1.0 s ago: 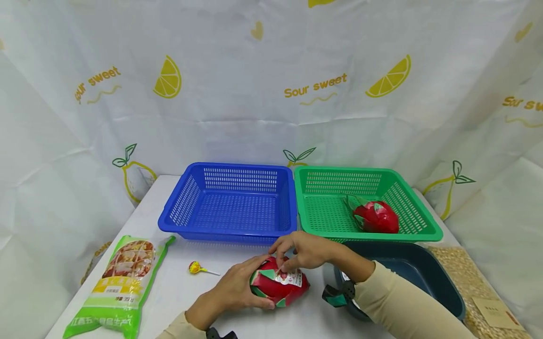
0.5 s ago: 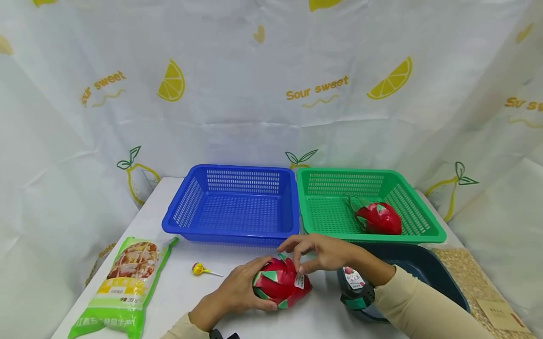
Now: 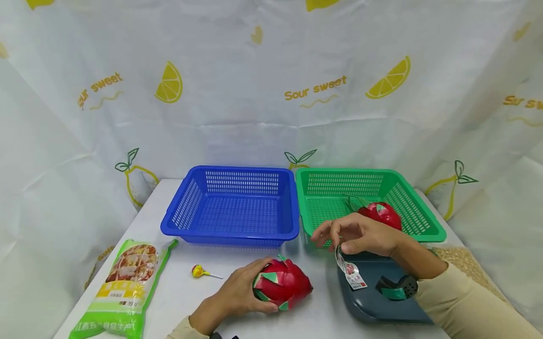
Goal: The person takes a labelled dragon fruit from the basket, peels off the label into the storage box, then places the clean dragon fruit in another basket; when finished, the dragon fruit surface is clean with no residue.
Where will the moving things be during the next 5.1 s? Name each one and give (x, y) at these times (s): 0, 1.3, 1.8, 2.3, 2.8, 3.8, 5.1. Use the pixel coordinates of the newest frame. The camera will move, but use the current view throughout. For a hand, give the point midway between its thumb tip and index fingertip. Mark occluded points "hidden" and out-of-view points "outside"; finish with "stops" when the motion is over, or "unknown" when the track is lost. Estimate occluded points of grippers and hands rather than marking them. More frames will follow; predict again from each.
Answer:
red dragon fruit: (283, 284) hidden (283, 284) (282, 285) (283, 285) (283, 284) (296, 271)
white and red fruit label: (341, 260) (386, 285) (379, 282) stops
right hand: (347, 249) (398, 281) (389, 282) (384, 281) (389, 272) (452, 228) (446, 233)

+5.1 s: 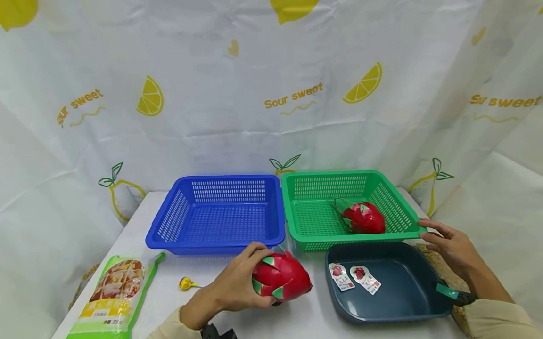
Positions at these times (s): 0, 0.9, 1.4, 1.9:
red dragon fruit: (282, 276) (323, 209) (334, 218) (331, 221)
left hand: (283, 277) (327, 203) (340, 214) (336, 218)

